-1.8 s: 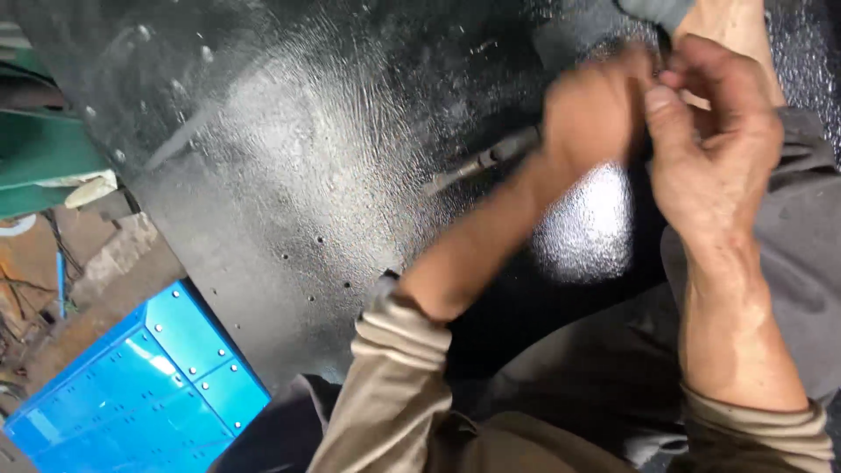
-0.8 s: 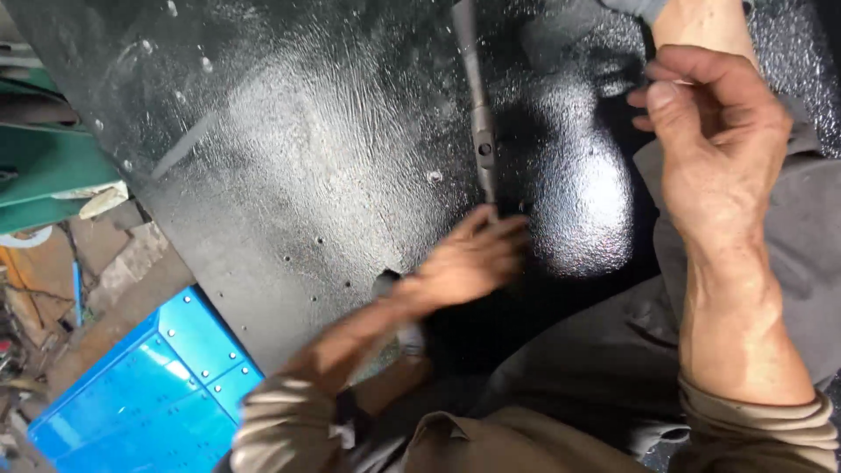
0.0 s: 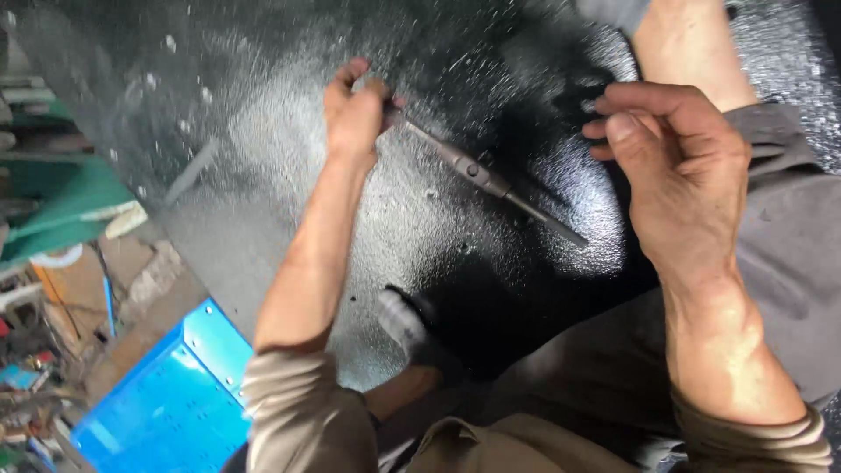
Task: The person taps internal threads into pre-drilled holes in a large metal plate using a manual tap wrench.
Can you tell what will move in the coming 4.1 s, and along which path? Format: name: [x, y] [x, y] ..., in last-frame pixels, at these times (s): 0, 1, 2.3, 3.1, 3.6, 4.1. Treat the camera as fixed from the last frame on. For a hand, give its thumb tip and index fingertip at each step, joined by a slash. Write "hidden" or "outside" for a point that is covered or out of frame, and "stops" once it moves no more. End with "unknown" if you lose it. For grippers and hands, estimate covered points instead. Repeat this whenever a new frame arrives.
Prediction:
steel tap wrench with tap: [473, 171] [454, 190] [469, 183] [459, 182] [468, 172] [477, 173]
left hand: [381, 94]/[375, 73] [604, 141]/[602, 132] [542, 218]/[524, 212] [481, 159]/[465, 148] [521, 184]/[507, 146] [517, 226]/[519, 165]
right hand: [611, 135]/[607, 113] [738, 128]/[716, 110] [729, 126]/[725, 115] [742, 136]/[736, 118] [737, 128]/[737, 110] [726, 139]/[725, 121]

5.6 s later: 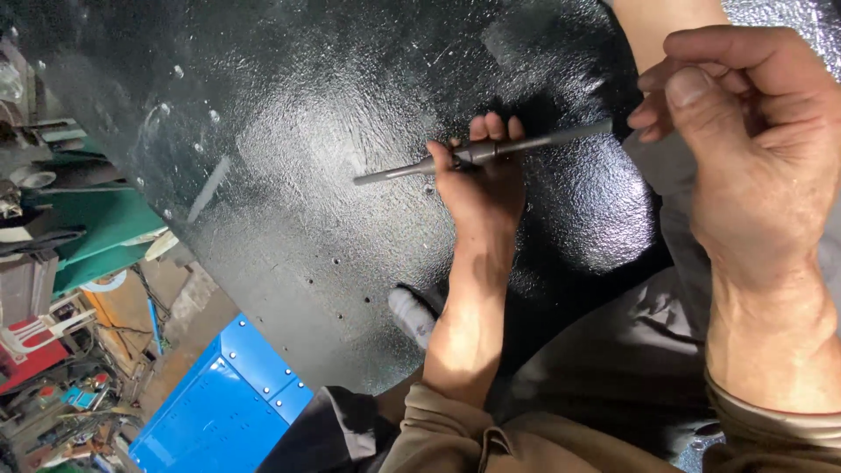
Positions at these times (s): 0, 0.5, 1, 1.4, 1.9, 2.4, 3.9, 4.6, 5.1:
steel tap wrench with tap: [476, 154] [468, 156] [425, 191] [430, 211] [433, 234] [305, 230] [334, 207] [398, 152] [469, 198]
left hand: [430, 143]/[466, 134] [479, 161]/[466, 139] [393, 171]/[419, 181] [452, 223]/[446, 226] [456, 232]/[446, 235] [324, 243]/[314, 231] [337, 211]/[341, 202] [404, 162]/[406, 146] [467, 206]/[470, 180]
right hand: [686, 82]/[683, 62] [644, 85]/[642, 70] [652, 84]/[645, 65] [546, 112]/[541, 99] [684, 244]/[680, 226] [671, 302]/[678, 278] [406, 236]/[418, 223] [485, 235]/[488, 220] [495, 233]/[492, 207]

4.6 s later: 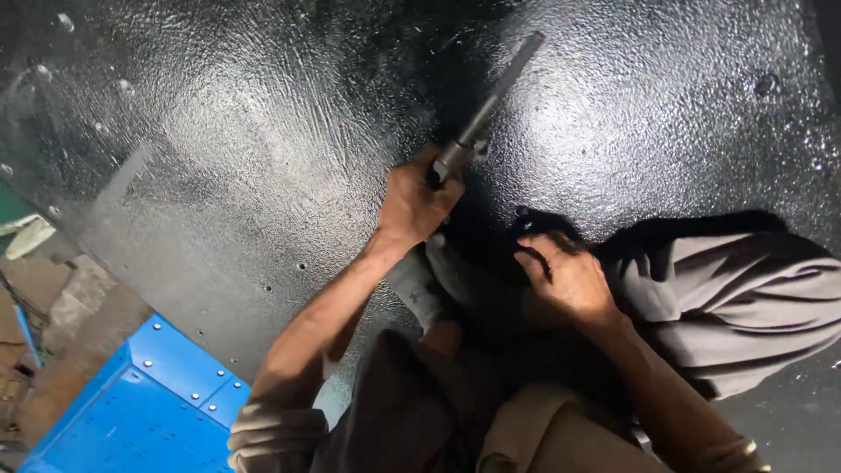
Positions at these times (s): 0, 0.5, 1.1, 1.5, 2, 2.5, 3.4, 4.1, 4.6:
steel tap wrench with tap: [444, 167] [511, 218] [521, 173] [535, 178] [532, 213] [510, 252] [509, 206] [538, 220] [548, 190]
left hand: [451, 179]/[453, 161] [508, 227]/[513, 199] [522, 183]/[516, 174] [527, 192]/[520, 177] [536, 211]/[545, 193] [468, 253]/[460, 228] [504, 358]/[504, 351] [523, 328]/[534, 307] [599, 284]/[611, 280]
right hand: [522, 256]/[523, 240] [555, 257]/[560, 232] [614, 206]/[621, 179] [600, 203]/[602, 176] [544, 238]/[566, 176] [512, 266]/[515, 214] [515, 224]/[510, 223] [530, 229]/[540, 210] [516, 198]/[544, 171]

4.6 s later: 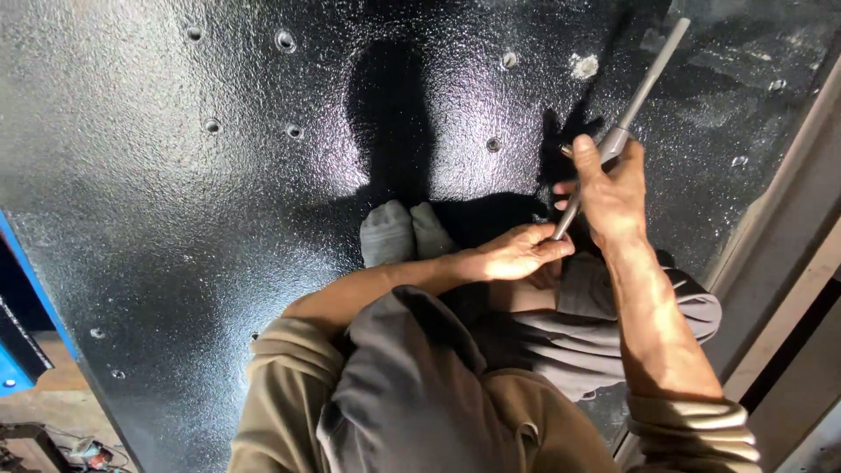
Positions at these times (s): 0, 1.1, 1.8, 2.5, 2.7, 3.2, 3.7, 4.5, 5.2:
steel tap wrench with tap: [608, 150] [580, 165] [551, 162] [552, 175] [541, 164] [570, 175] [541, 162] [542, 160] [523, 155]
left hand: [568, 247]/[567, 247] [535, 255]/[538, 264] [580, 21]/[566, 41] [446, 216]/[459, 196] [526, 70]/[521, 65] [497, 260]/[505, 246] [678, 172]/[670, 129] [645, 211]/[631, 193] [654, 175]/[627, 135]
right hand: [583, 143]/[604, 133] [611, 143]/[591, 92] [522, 238]/[549, 227] [599, 143]/[621, 129] [531, 245]/[545, 239] [609, 147]/[629, 104] [511, 276]/[507, 260] [533, 260]/[528, 255] [500, 268]/[497, 252]

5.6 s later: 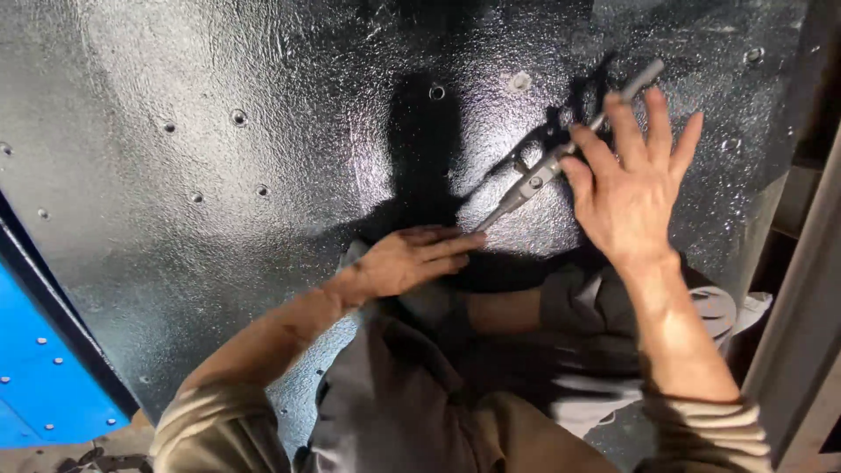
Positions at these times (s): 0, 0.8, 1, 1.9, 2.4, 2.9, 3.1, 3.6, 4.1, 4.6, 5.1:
steel tap wrench with tap: [535, 181] [522, 179] [537, 193] [520, 183] [547, 179] [520, 170] [516, 180] [519, 197] [498, 200] [518, 152] [516, 158]
left hand: [448, 277]/[463, 263] [668, 179]/[659, 150] [535, 301]/[531, 293] [636, 218]/[622, 181] [470, 274]/[493, 262] [643, 96]/[649, 20] [630, 271]/[629, 250] [486, 124]/[466, 127] [523, 281]/[530, 267] [449, 177]/[461, 145] [456, 158]/[462, 141]
right hand: [553, 168]/[566, 146] [466, 318]/[453, 299] [584, 185]/[589, 139] [499, 301]/[494, 287] [580, 109]/[603, 106] [463, 229]/[462, 241] [422, 159]/[400, 145] [576, 254]/[570, 261] [426, 99]/[435, 96] [479, 272]/[481, 260] [581, 199]/[600, 191]

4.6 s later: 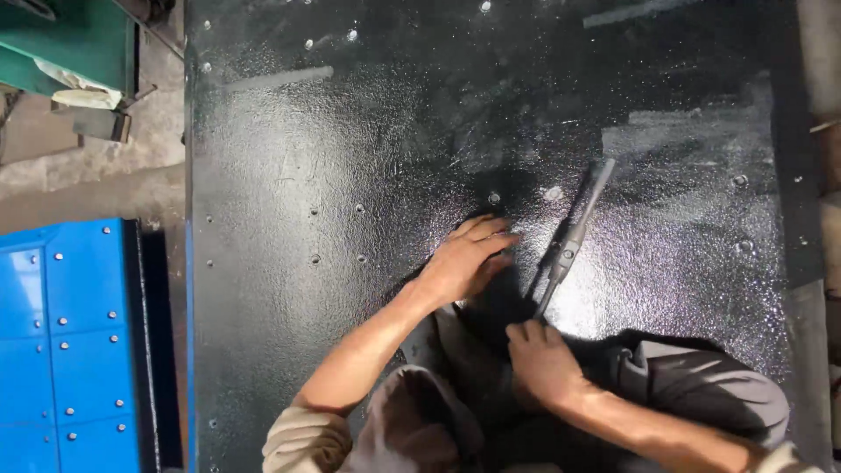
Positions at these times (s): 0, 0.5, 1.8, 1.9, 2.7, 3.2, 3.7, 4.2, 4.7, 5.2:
steel tap wrench with tap: [566, 255] [563, 258] [573, 256] [600, 266] [593, 255] [563, 268] [578, 267] [587, 269] [579, 277] [598, 264]
left hand: [505, 262]/[517, 239] [513, 250]/[518, 239] [543, 265]/[549, 230] [558, 285]/[561, 256] [556, 305]/[555, 286] [540, 293]/[548, 250] [564, 353]/[571, 333] [542, 298]/[549, 256] [553, 337]/[555, 332] [552, 332]/[558, 301]
right hand: [525, 357]/[527, 347] [622, 300]/[641, 297] [614, 346]/[627, 305] [599, 283]/[635, 259] [575, 268]/[601, 261] [594, 304]/[560, 283] [568, 283]/[583, 250] [576, 294]/[587, 248] [564, 284]/[573, 242] [575, 266]/[610, 256]

